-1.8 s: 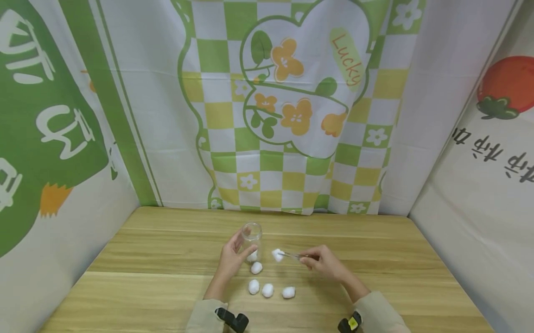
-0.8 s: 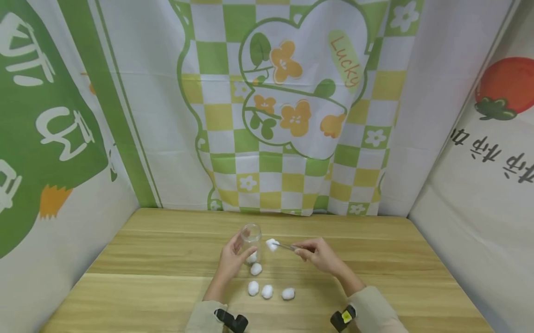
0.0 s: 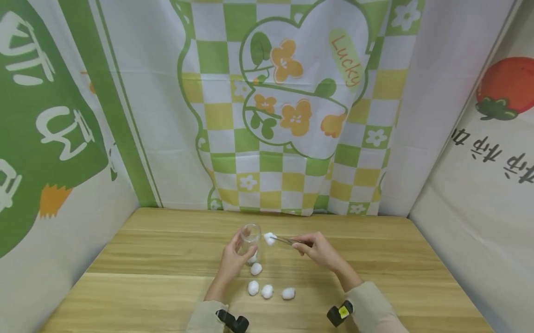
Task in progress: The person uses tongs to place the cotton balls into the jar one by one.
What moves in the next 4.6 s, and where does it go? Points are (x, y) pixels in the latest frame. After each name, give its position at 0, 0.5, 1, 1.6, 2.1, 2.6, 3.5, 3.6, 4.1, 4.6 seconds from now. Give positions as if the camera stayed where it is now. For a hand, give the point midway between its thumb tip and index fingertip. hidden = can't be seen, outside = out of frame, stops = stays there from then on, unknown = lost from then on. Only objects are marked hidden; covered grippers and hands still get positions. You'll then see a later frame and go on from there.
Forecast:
metal tongs: (288, 240) (283, 237) (277, 233) (271, 231) (270, 233) (270, 233) (279, 238) (279, 239) (280, 249) (279, 254)
white cotton ball: (270, 238) (264, 234) (259, 230) (253, 228) (252, 230) hidden hidden hidden hidden hidden
right hand: (283, 241) (278, 237) (274, 234) (268, 232) (265, 234) (265, 234) (272, 239) (273, 240) (274, 249) (273, 254)

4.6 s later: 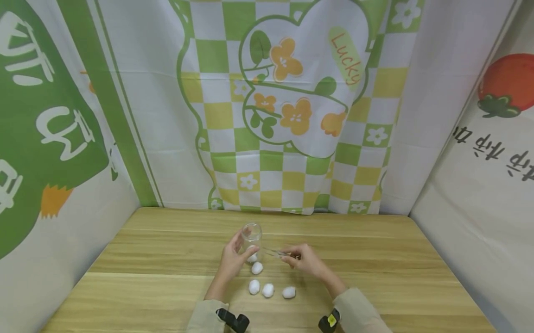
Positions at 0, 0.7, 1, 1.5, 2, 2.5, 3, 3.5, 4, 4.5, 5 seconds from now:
metal tongs: (279, 253) (278, 261) (277, 263) (276, 265) (275, 266) (274, 267) (274, 268) (275, 266) (284, 262) (293, 259) (299, 258)
white cotton ball: (257, 268) (257, 268) (257, 268) (257, 268) (257, 268) (256, 269) (256, 269) (258, 267) (265, 262) (275, 257) (280, 256)
right hand: (273, 254) (271, 260) (270, 262) (268, 265) (268, 264) (267, 267) (268, 267) (269, 265) (277, 261) (288, 259) (294, 258)

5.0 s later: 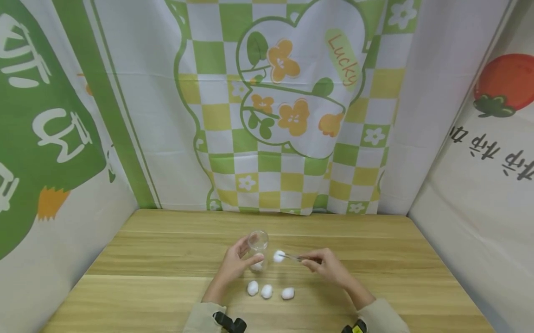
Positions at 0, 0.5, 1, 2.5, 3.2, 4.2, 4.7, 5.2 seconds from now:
metal tongs: (297, 258) (295, 255) (294, 249) (284, 240) (281, 242) (285, 241) (289, 249) (296, 256)
white cotton ball: (279, 256) (277, 253) (275, 247) (265, 238) (263, 241) (265, 256) stops
right hand: (292, 258) (291, 255) (290, 251) (280, 241) (276, 243) (280, 243) (285, 249) (290, 256)

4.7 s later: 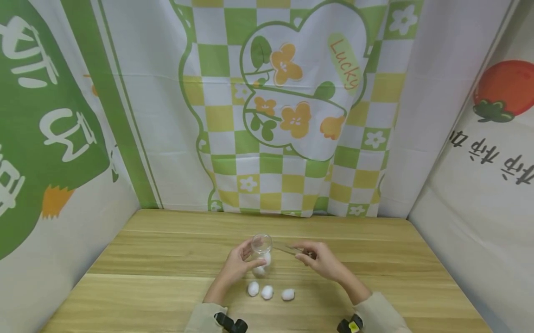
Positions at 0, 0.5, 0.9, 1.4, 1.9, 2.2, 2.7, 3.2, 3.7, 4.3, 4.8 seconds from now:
metal tongs: (290, 250) (297, 256) (301, 265) (304, 277) (305, 285) (306, 288) (305, 292) (304, 293) (304, 288) (304, 279) (301, 274)
white cotton ball: (288, 294) (288, 294) (288, 294) (288, 294) (288, 294) (288, 294) (288, 294) (287, 296) (287, 290) (286, 281) (285, 275)
right hand: (286, 250) (291, 257) (294, 264) (295, 276) (297, 283) (297, 285) (298, 290) (298, 292) (298, 286) (299, 278) (297, 273)

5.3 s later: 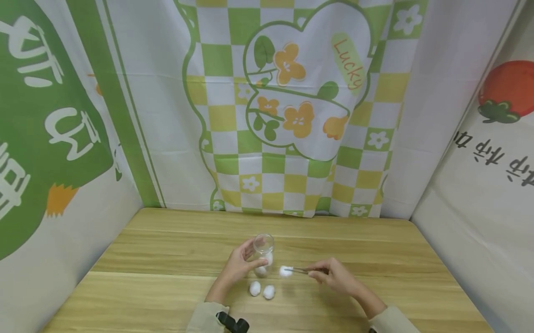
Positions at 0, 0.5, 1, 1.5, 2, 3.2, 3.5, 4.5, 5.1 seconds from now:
metal tongs: (303, 270) (298, 262) (296, 256) (291, 247) (286, 241) (281, 241) (282, 242) (293, 249) (293, 252)
white cotton ball: (285, 271) (281, 262) (278, 256) (274, 246) (268, 240) (265, 242) (265, 243) hidden hidden
right hand: (299, 269) (295, 262) (292, 255) (288, 247) (282, 242) (277, 243) (277, 243) (289, 250) (289, 253)

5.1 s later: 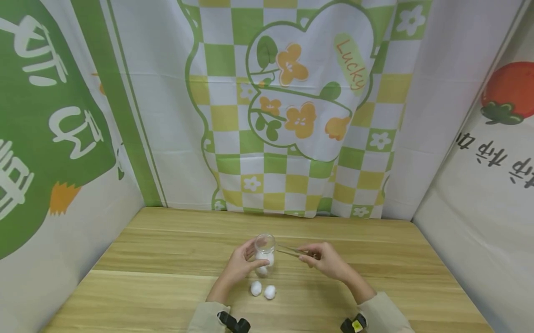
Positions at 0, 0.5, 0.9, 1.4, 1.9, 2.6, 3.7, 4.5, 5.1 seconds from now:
metal tongs: (295, 253) (295, 262) (294, 267) (292, 279) (289, 286) (287, 290) (290, 281) (295, 275) (297, 268)
white cotton ball: (270, 292) (270, 292) (270, 292) (270, 292) (270, 292) (270, 292) (273, 284) (277, 277) (279, 268)
right hand: (290, 253) (287, 262) (287, 267) (284, 277) (283, 284) (282, 287) (286, 279) (291, 274) (293, 267)

